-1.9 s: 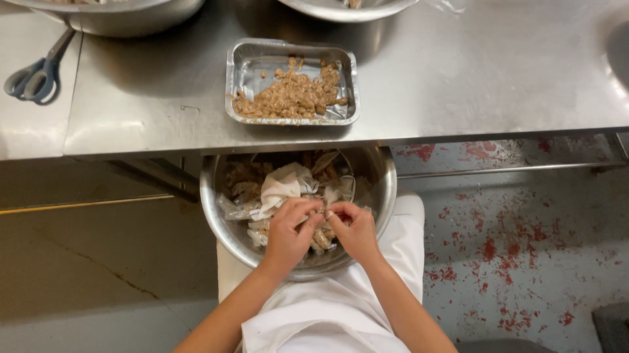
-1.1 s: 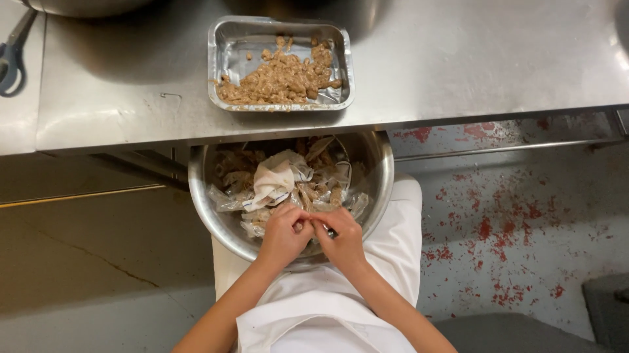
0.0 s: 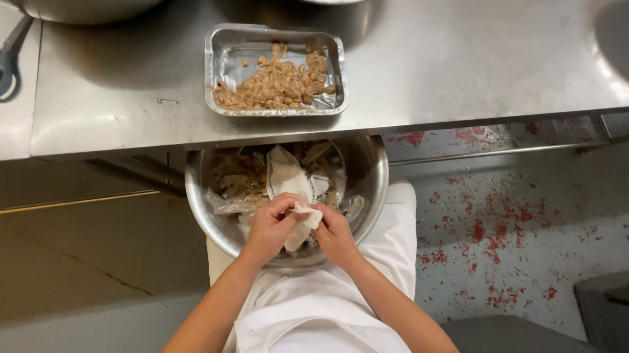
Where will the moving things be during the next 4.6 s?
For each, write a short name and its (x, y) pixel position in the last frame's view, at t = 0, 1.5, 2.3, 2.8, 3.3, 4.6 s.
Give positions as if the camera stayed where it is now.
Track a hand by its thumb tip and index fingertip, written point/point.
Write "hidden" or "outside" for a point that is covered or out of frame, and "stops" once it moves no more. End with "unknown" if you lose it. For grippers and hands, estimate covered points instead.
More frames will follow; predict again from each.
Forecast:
white cloth with blue stripe: (293, 191) (276, 194) stops
small sausage in clear casing: hidden (301, 229) (307, 227) (383, 200) (314, 202) (304, 197)
left hand: (313, 213)/(308, 212) (283, 159)/(292, 169) (300, 218)/(299, 214) (268, 101)/(273, 97) (312, 204)/(319, 217) (284, 181)/(286, 177)
right hand: (309, 213)/(302, 217) (309, 197)/(303, 205) (308, 212)/(308, 224) (379, 196)/(370, 206) (294, 203)/(304, 194) (323, 183)/(320, 183)

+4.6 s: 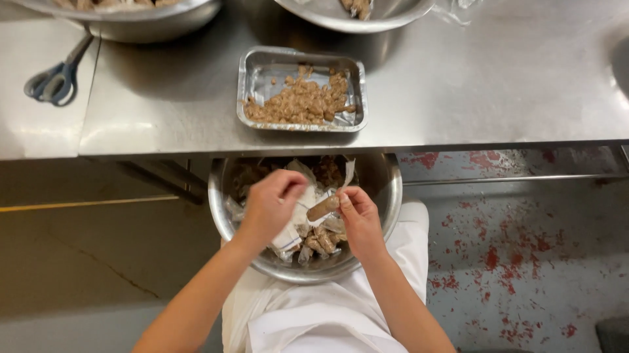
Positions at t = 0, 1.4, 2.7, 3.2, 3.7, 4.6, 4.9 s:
small sausage in clear casing: (323, 207) (344, 246) (332, 244) (326, 243) (324, 237) (319, 236) (327, 235)
left hand: (307, 190)/(309, 187) (314, 310)/(318, 305) (309, 305)/(314, 308) (317, 242)/(327, 238) (234, 124)/(236, 124) (317, 239)/(319, 234) (325, 228)/(326, 227)
right hand: (342, 194)/(339, 195) (362, 236)/(358, 235) (345, 230)/(340, 232) (338, 230)/(332, 231) (335, 226)/(331, 226) (320, 236)/(327, 230) (326, 232)/(321, 231)

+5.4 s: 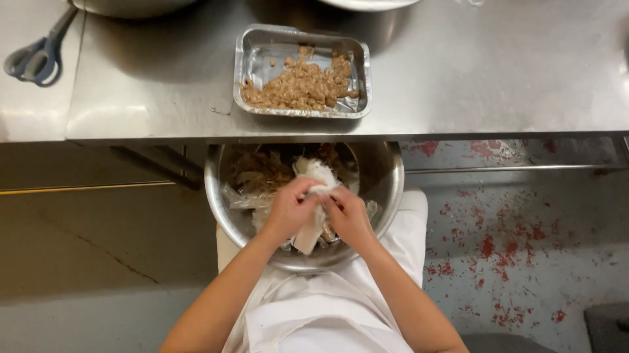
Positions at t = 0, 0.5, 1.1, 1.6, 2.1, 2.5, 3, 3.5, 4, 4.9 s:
white cloth with blue stripe: (314, 191) (290, 179) stops
small sausage in clear casing: (329, 204) (332, 183) hidden hidden hidden hidden hidden hidden hidden hidden
small sausage in clear casing: hidden hidden hidden (343, 240) (342, 233) (335, 227) (393, 207) (316, 183) (326, 216) (318, 192)
left hand: (327, 196)/(325, 186) (310, 174)/(292, 137) (338, 242)/(345, 203) (324, 161)/(329, 181) (313, 177)/(322, 162) (329, 220)/(326, 215) (266, 108)/(284, 80) (321, 200)/(326, 209) (322, 190)/(322, 181) (275, 160)/(284, 165)
right hand: (322, 196)/(321, 203) (341, 170)/(328, 164) (347, 227)/(349, 228) (340, 208)/(336, 213) (337, 211)/(333, 218) (337, 219)/(334, 224) (388, 196)/(377, 206) (338, 177)/(334, 179) (327, 200)/(327, 198) (335, 183)/(334, 182)

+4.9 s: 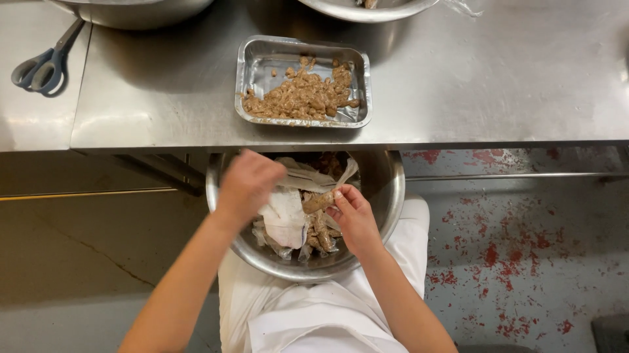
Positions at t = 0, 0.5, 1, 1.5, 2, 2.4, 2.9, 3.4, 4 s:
white cloth with blue stripe: (286, 201) (286, 201) (286, 201) (286, 201) (285, 187) (305, 196) (306, 198) (292, 194) (292, 194)
small sausage in clear casing: (318, 202) (317, 208) (326, 222) (319, 239) (326, 238) hidden hidden hidden hidden
left hand: (276, 170)/(285, 174) (221, 118)/(223, 117) (322, 216)/(319, 221) (316, 236)/(317, 235) (284, 232)/(287, 228) (315, 219)/(316, 214) (292, 203)/(298, 196) (272, 113)/(266, 107) (350, 182)/(355, 189)
right hand: (336, 193)/(334, 192) (328, 200)/(327, 200) (327, 218)/(326, 212) (318, 238)/(319, 234) (331, 224)/(320, 224) (311, 227)/(308, 231) (311, 227)/(307, 235) (364, 221)/(365, 212) (348, 207)/(344, 203)

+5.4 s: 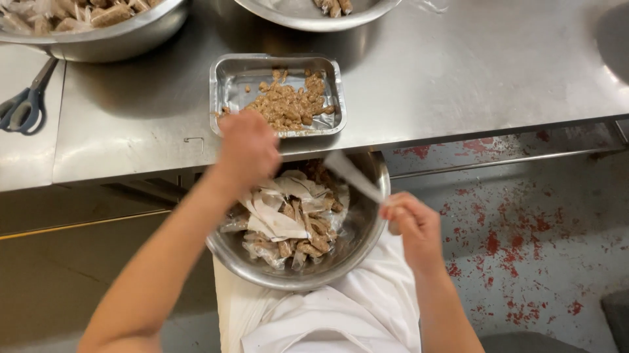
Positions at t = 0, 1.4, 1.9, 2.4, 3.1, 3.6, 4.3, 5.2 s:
white cloth with blue stripe: (280, 207) (280, 207) (280, 207) (280, 207) (284, 207) (258, 202) stops
small sausage in clear casing: (395, 224) (314, 234) (309, 240) (315, 229) hidden hidden hidden hidden
small sausage in clear casing: hidden hidden hidden hidden hidden hidden (306, 241) (322, 226)
left hand: (277, 153)/(282, 143) (309, 234)/(310, 233) (308, 235)/(310, 232) (320, 214)/(322, 213) (286, 182)/(291, 193) (263, 197)/(272, 188) (279, 170)/(286, 183) (316, 217)/(312, 217)
right hand: (393, 209)/(386, 223) (317, 227)/(311, 220) (309, 236)/(308, 231) (320, 221)/(314, 216) (299, 209)/(294, 214) (306, 221)/(309, 215) (304, 209)/(300, 219) (326, 216)/(325, 226)

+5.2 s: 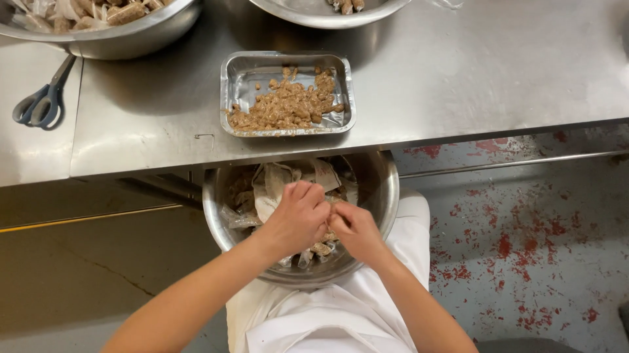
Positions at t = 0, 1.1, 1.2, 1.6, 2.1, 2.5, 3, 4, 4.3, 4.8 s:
white cloth with blue stripe: (276, 186) (276, 186) (276, 186) (276, 186) (276, 186) (276, 186) (276, 186) (276, 186) (276, 186) (263, 200)
small sausage in clear casing: (329, 227) (292, 235) (290, 240) (304, 216) (311, 206) (309, 207) (310, 216) (313, 242) (311, 241) hidden
open metal safety pin: (204, 136) (204, 136) (204, 136) (221, 138) (205, 133) (191, 129) (174, 124) stops
left hand: (322, 219)/(318, 219) (303, 211)/(304, 213) (248, 164)/(250, 167) (246, 159)/(226, 149) (240, 162)/(234, 161) (308, 204)/(313, 203) (273, 180)/(276, 179) (310, 236)/(309, 234) (308, 229)/(308, 228) (302, 228)/(298, 226)
right hand: (332, 218)/(332, 228) (301, 226)/(298, 224) (297, 226)/(293, 227) (319, 208)/(316, 205) (329, 196)/(327, 197) (320, 197)/(320, 199) (326, 214)/(325, 211) (311, 239)/(312, 232) (309, 237)/(303, 236) (307, 229)/(309, 242)

